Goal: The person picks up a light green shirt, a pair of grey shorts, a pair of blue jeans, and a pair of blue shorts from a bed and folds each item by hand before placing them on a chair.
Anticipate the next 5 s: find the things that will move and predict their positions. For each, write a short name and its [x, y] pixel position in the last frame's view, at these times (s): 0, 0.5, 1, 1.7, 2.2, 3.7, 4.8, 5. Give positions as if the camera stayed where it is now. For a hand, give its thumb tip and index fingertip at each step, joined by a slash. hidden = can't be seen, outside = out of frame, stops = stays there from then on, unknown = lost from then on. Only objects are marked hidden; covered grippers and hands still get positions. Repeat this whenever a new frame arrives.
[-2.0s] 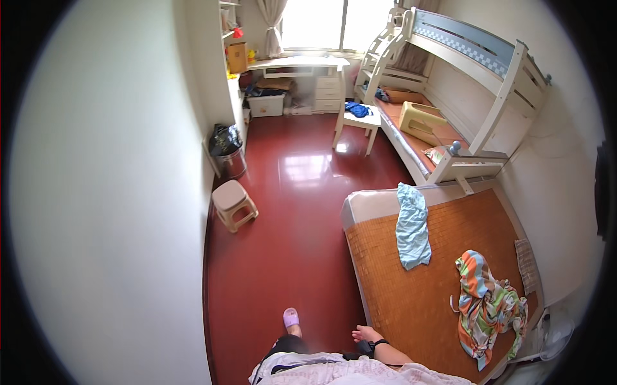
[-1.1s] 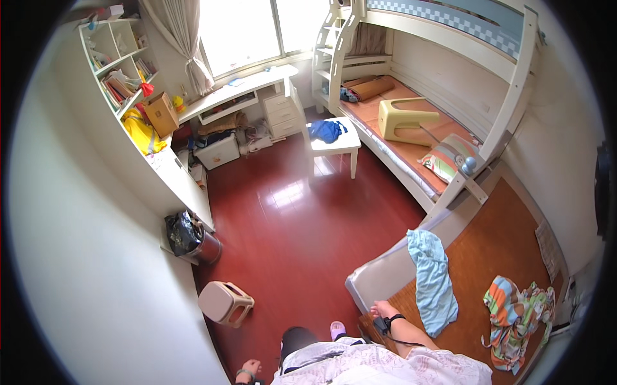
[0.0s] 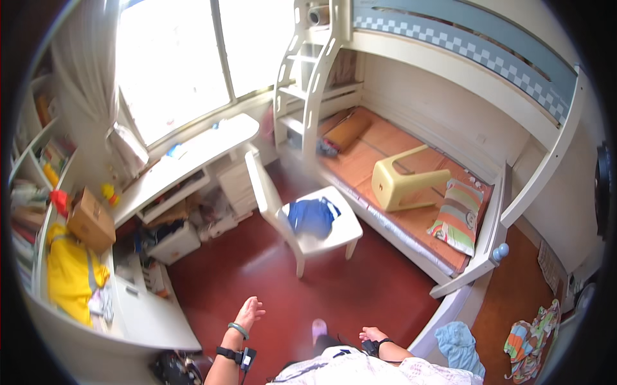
white wooden chair: [304, 223] [304, 223] [293, 223] [288, 223] [258, 232] [193, 271] [165, 267] [163, 265]
left hand: [254, 298]/[256, 297] [248, 200]/[246, 204] [264, 190]/[267, 196] [261, 201]/[264, 206] [220, 211]/[224, 215] [150, 290]/[146, 293] [136, 289]/[135, 292] [137, 292]/[136, 295]
right hand: [364, 325]/[360, 329] [366, 292]/[365, 294] [344, 313]/[340, 316] [335, 327]/[333, 330] [340, 362]/[339, 365] [295, 272]/[296, 275] [289, 266]/[290, 269] [285, 271]/[286, 274]

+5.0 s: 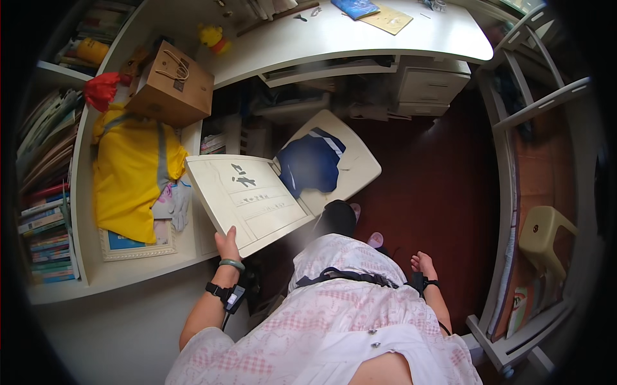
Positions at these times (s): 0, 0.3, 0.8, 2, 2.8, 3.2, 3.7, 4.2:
white wooden chair: [281, 185] [275, 190] [268, 191] [297, 176] stops
yellow plastic stool: [548, 239] [548, 239] [548, 239] [548, 239] [551, 239] [546, 234] [536, 231] [518, 197]
left hand: [232, 224]/[228, 223] [235, 238]/[231, 238] [224, 233]/[218, 238] [281, 188]/[265, 187] [417, 184]/[408, 160] [429, 211]/[418, 195] [434, 225]/[423, 216] [417, 217]/[409, 209]
right hand: [419, 249]/[417, 250] [419, 242]/[416, 242] [422, 235]/[419, 235] [461, 230]/[457, 231] [540, 239]/[538, 241] [545, 234]/[542, 240] [535, 225]/[530, 232] [521, 187]/[514, 191]

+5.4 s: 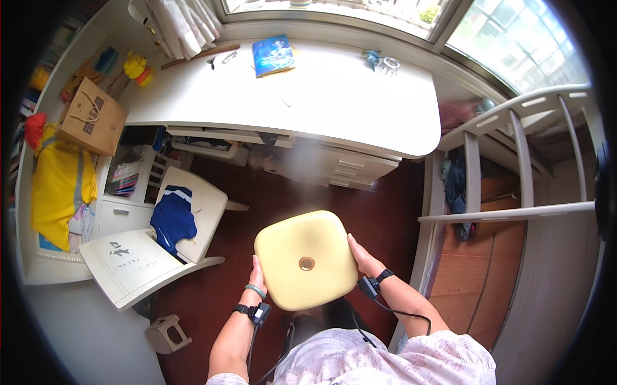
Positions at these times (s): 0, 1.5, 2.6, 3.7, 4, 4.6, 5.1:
yellow plastic stool: [307, 262] [280, 227] stops
bunch of blue jeans and grey shorts: [456, 193] [456, 193] [448, 187] [490, 290] [465, 335] [450, 331] [450, 331]
light green shirt: hidden hidden [468, 259] [468, 259] [468, 259] [467, 244] [486, 304]
left hand: [251, 253]/[269, 252] [300, 275]/[296, 271] [352, 303]/[342, 299] [385, 278]/[382, 274] [400, 284]/[395, 281] [358, 316]/[353, 312] [385, 305]/[384, 304]
right hand: [347, 234]/[334, 240] [386, 292]/[382, 292] [449, 211]/[458, 209] [525, 313]/[524, 307] [510, 335]/[506, 333] [429, 260]/[438, 260] [445, 302]/[444, 296]

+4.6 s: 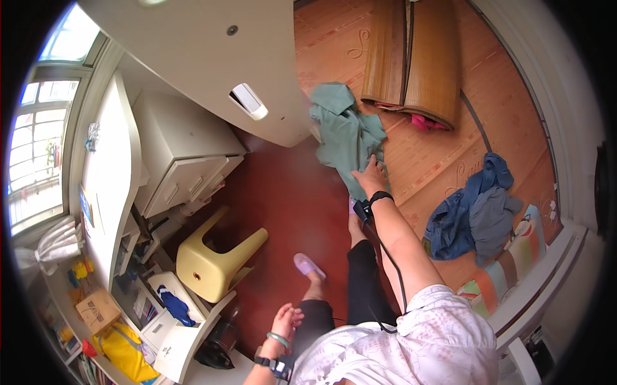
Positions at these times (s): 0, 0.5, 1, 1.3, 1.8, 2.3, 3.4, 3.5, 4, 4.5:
light green shirt: [348, 137] [318, 346] hidden hidden hidden hidden hidden hidden hidden hidden
left hand: [291, 308]/[291, 303] [299, 290]/[306, 285] [376, 309]/[394, 311] [417, 338]/[439, 333] unknown
right hand: [357, 170]/[375, 156] [373, 255]/[369, 243] outside outside/[437, 380] outside/[490, 382] outside outside outside outside outside

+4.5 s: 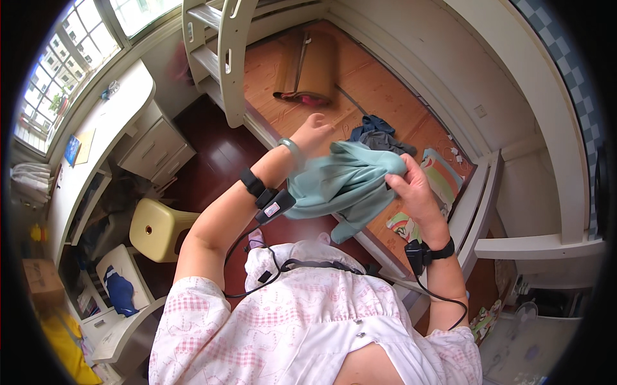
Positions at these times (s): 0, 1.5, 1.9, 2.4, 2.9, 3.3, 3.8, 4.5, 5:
light green shirt: [347, 185] [374, 175] [374, 159] [393, 162] [392, 168] [373, 179] [339, 200] [364, 194] [366, 185]
left hand: [333, 125]/[327, 120] [329, 193]/[343, 190] [347, 185]/[340, 167] [349, 173]/[348, 159] [346, 178]/[352, 170] [359, 157]/[372, 164] [340, 143]/[345, 148] [361, 195]/[361, 185] [319, 178]/[315, 171]
right hand: [387, 174]/[389, 168] [431, 140]/[430, 132] [436, 131]/[428, 121] [463, 146]/[452, 131] [462, 151]/[446, 134] [426, 173]/[425, 158] [377, 190]/[376, 194] [383, 183]/[379, 181] [439, 181]/[439, 174]

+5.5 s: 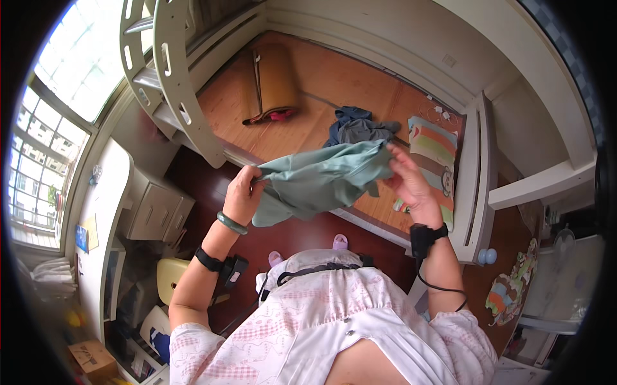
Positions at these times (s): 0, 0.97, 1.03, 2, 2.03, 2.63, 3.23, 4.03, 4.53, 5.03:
light green shirt: [320, 180] [295, 199] [294, 199] [349, 162] [346, 165] [331, 165] [384, 288] [364, 212] [320, 212] [317, 243]
left hand: [261, 183]/[259, 176] [269, 179]/[267, 171] [269, 179]/[267, 171] [281, 166]/[280, 159] [281, 164]/[280, 157] [263, 156]/[264, 148] [268, 312]/[281, 311] [330, 220]/[327, 208] [292, 183]/[310, 190] [296, 255]/[294, 239]
right hand: [395, 156]/[391, 143] [341, 190]/[341, 175] [345, 188]/[345, 178] [425, 114]/[423, 107] [423, 117]/[420, 109] [416, 129]/[416, 122] [456, 188]/[428, 171] [357, 205]/[341, 211] [366, 176]/[343, 184] [350, 243]/[344, 228]

